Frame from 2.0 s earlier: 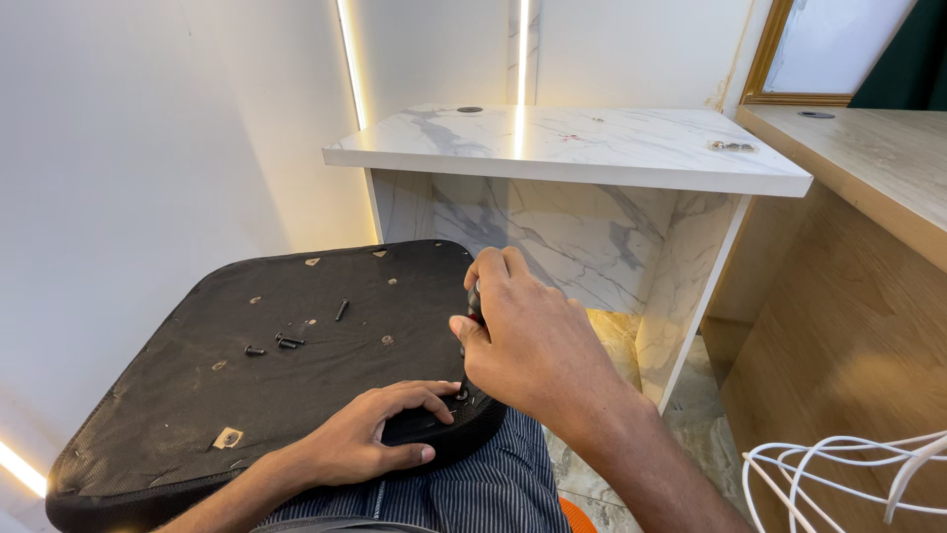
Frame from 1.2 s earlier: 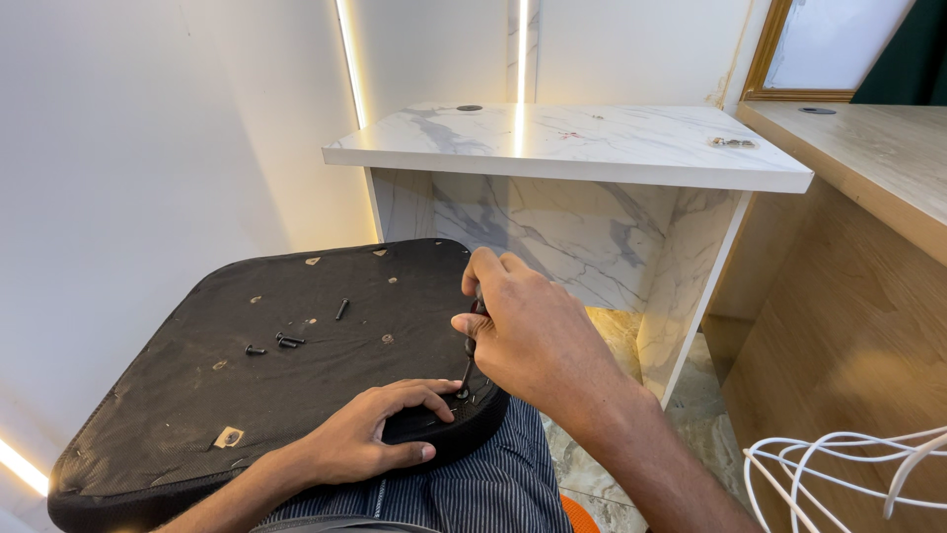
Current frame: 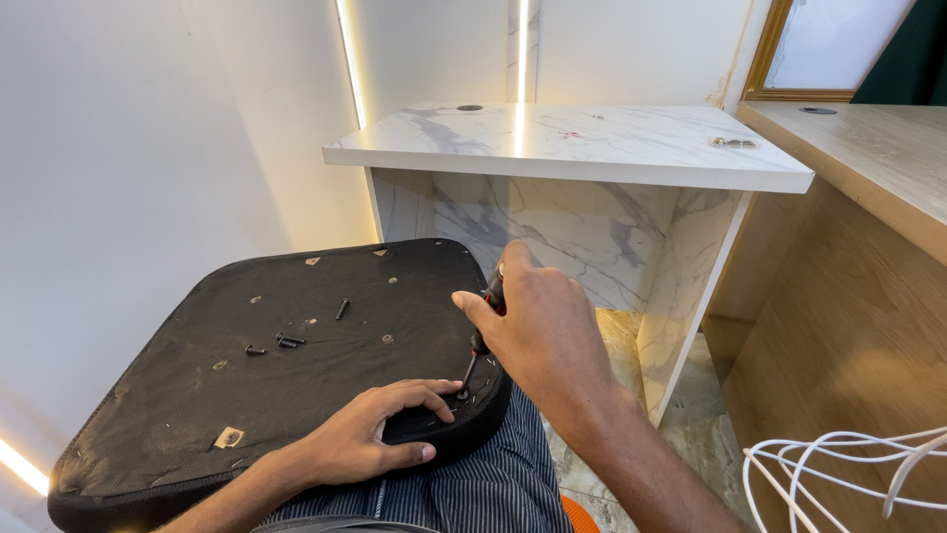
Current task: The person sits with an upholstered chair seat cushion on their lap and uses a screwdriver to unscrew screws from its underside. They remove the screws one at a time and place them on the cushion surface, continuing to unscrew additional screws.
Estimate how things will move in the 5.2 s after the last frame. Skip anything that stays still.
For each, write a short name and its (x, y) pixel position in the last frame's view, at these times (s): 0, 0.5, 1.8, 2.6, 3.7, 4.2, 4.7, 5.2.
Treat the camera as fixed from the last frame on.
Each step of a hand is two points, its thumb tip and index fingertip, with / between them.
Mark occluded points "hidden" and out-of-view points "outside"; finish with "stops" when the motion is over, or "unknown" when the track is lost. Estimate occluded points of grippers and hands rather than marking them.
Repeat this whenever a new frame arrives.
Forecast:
red and black screwdriver: (484, 323) (463, 313) (473, 323) (467, 319) (474, 318) (481, 329) (479, 312) (474, 312)
right hand: (463, 303)/(500, 300) (444, 324)/(460, 298) (457, 328)/(480, 296) (462, 313)/(464, 299) (463, 320)/(468, 281) (461, 313)/(502, 319) (455, 320)/(493, 309) (463, 322)/(479, 300)

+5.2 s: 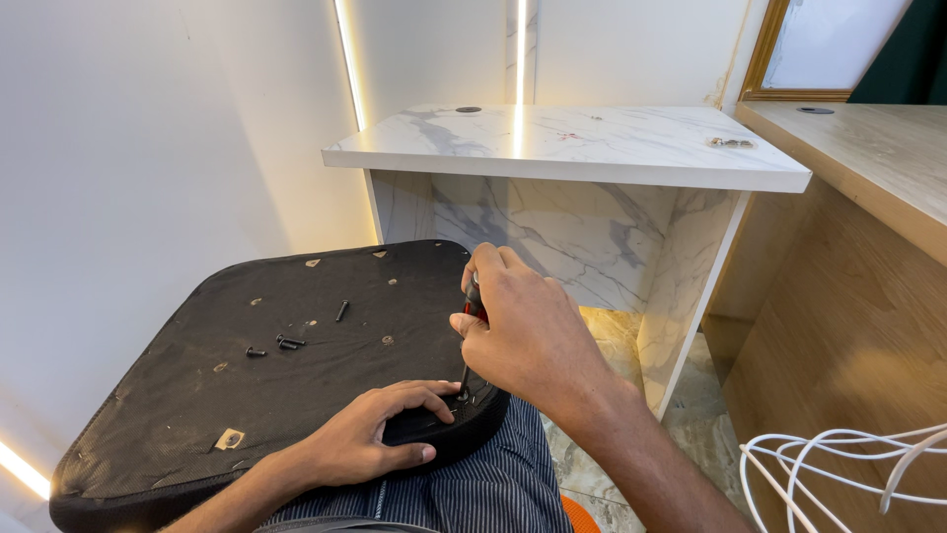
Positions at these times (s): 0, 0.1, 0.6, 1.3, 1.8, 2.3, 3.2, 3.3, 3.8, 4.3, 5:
red and black screwdriver: (473, 312) (480, 313) (473, 314) (470, 311) (464, 311) (471, 309) (470, 316) (472, 315) (459, 305) (463, 307) (443, 312)
left hand: (427, 458)/(444, 426) (427, 461)/(445, 426) (428, 456)/(443, 423) (426, 443)/(436, 424) (425, 442)/(437, 425) (425, 443)/(437, 425) (423, 444)/(436, 426) (424, 443)/(436, 424) (425, 444)/(437, 423) (444, 406)/(446, 384) (467, 376)/(467, 371)
right hand: (462, 323)/(479, 301) (459, 313)/(490, 302) (453, 313)/(477, 294) (445, 309)/(476, 295) (446, 307)/(460, 286) (455, 299)/(471, 278) (459, 306)/(477, 292) (447, 303)/(486, 298) (432, 306)/(439, 287) (426, 291)/(469, 266) (433, 303)/(421, 283)

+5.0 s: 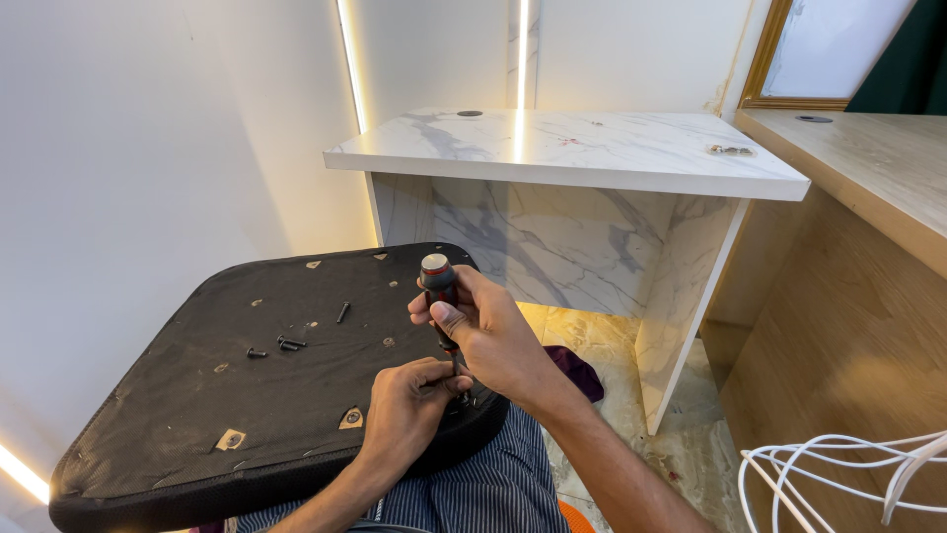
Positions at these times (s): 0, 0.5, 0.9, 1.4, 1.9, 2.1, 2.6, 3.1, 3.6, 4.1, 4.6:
red and black screwdriver: (444, 314) (455, 301) (464, 314) (461, 321) (445, 275) (455, 275) (463, 271) (475, 280) (451, 283) (458, 287) (458, 262)
left hand: (468, 378)/(468, 373) (463, 382)/(474, 374) (471, 379)/(476, 376) (470, 381)/(477, 382) (453, 388)/(453, 401) (453, 389)/(461, 394) (470, 383)/(482, 377) (463, 393)/(469, 385) (463, 388)/(472, 380) (459, 396)/(461, 395) (471, 412)/(469, 362)
right hand: (434, 305)/(422, 285) (437, 305)/(450, 290) (442, 293)/(435, 275) (418, 274)/(425, 284) (424, 267)/(437, 298) (433, 260)/(445, 292) (426, 277)/(455, 293) (455, 270)/(467, 302) (417, 290)/(437, 313) (437, 281)/(448, 315) (421, 252)/(435, 289)

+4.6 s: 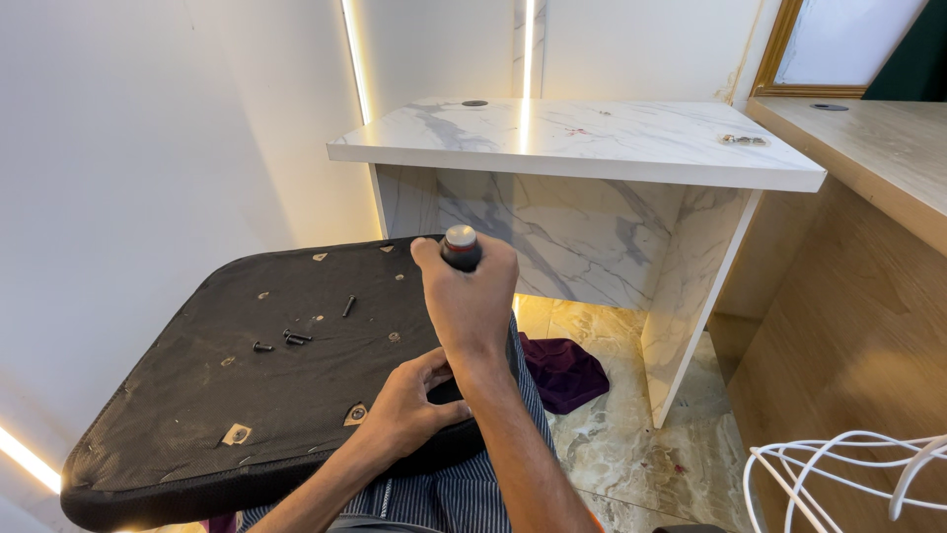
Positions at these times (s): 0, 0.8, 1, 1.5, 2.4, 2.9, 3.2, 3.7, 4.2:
black seat cushion: (299, 367) (307, 365) (305, 364) (316, 365) (348, 366) (353, 377) (354, 384) (371, 398) (371, 398)
red and black screwdriver: (462, 255) (497, 327) (511, 328) (536, 353) (585, 347) (597, 334) (604, 329) (483, 243) (480, 276)
long black screw: (299, 335) (299, 335) (299, 335) (299, 335) (299, 335) (299, 335) (299, 335) (299, 335) (331, 385)
left hand: (474, 407)/(472, 357) (182, 333)/(172, 324) (151, 352)/(132, 370) (156, 363)/(137, 397) (179, 369)/(152, 401) (172, 356)/(169, 403) (165, 361)/(142, 395) (313, 373)/(320, 347) (325, 399)/(325, 392)
right hand: (423, 244)/(438, 282) (481, 333)/(504, 339) (483, 329)/(507, 352) (504, 337)/(534, 354) (552, 314)/(578, 350) (541, 314)/(570, 328) (545, 327)/(578, 337) (447, 213)/(455, 251) (459, 284)/(478, 321)

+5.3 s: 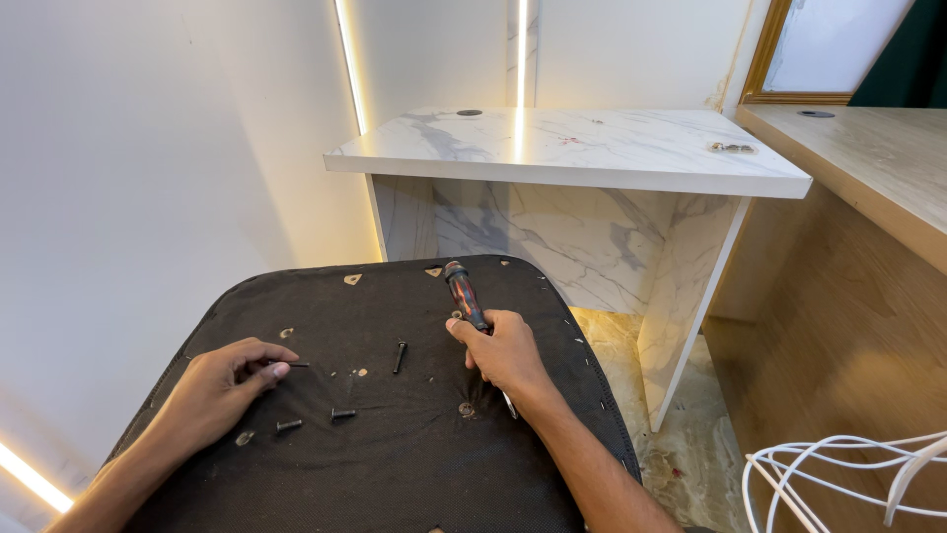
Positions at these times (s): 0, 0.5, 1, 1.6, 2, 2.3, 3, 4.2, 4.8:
black seat cushion: (376, 415) (376, 415) (376, 415) (375, 398) (354, 383) (379, 373) (400, 379) (373, 370) (344, 366)
red and black screwdriver: (472, 311) (449, 327) (445, 355) (332, 351) stops
long black screw: (293, 364) (293, 373) (405, 283) stops
left hand: (290, 368)/(291, 362) (299, 380)/(293, 375) (275, 381)/(270, 366) (156, 427)/(141, 453) (174, 371)/(168, 406) (223, 332)/(221, 356) (183, 400)/(182, 432) (203, 388)/(212, 412) (162, 394)/(158, 431)
right hand: (451, 322)/(459, 345) (442, 343)/(464, 346) (439, 342)/(475, 350) (551, 317)/(561, 351) (540, 336)/(550, 368) (569, 354)/(574, 393) (602, 323)/(598, 341) (578, 325)/(579, 340) (537, 371)/(547, 364)

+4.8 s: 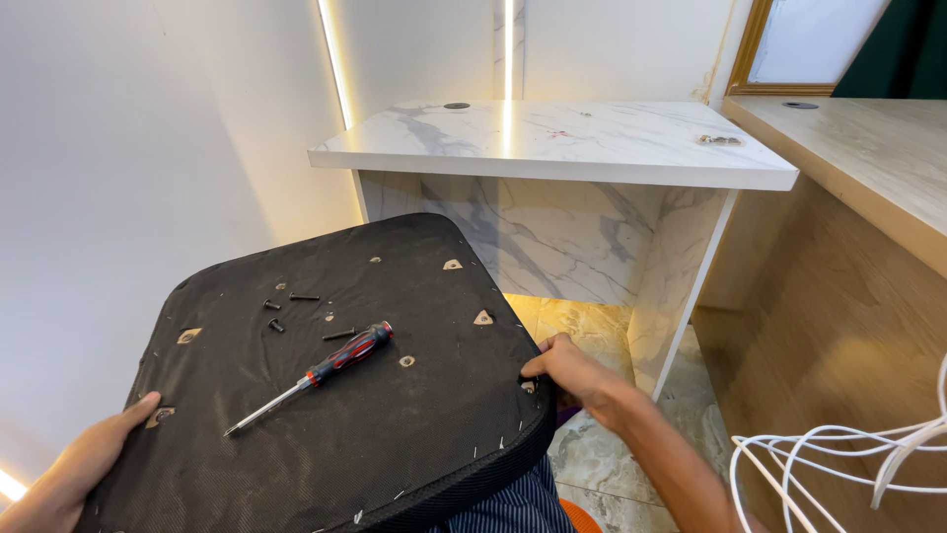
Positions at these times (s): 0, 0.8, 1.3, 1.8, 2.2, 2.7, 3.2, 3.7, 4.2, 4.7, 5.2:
black seat cushion: (333, 367) (325, 373) (351, 376) (357, 373) (358, 366) (355, 363) (347, 368) (359, 376) (384, 385) (405, 385) (405, 385)
red and black screwdriver: (321, 370) (321, 370) (321, 370) (321, 370) (321, 370) (321, 370) (321, 370) (321, 370) (321, 370) (321, 370) (353, 348)
long black screw: (339, 335) (339, 335) (339, 335) (339, 335) (339, 335) (339, 335) (339, 335) (339, 335) (339, 335) (372, 333) (369, 299)
left hand: (147, 400)/(144, 438) (165, 355)/(179, 385) (121, 410)/(143, 431) (143, 386)/(158, 413) (160, 332)/(176, 346) (165, 400)/(167, 445) (161, 359)/(149, 372) (177, 352)/(166, 358) (229, 317)/(220, 329) (356, 339)/(341, 328) (358, 311)/(348, 317)
right hand: (527, 367)/(537, 360) (484, 408)/(493, 444) (513, 348)/(513, 379) (511, 342)/(514, 370) (470, 411)/(492, 453) (556, 302)/(564, 321) (557, 362)/(565, 400) (554, 338)/(564, 371) (589, 383)/(635, 433) (324, 399)/(369, 367) (338, 370)/(369, 364)

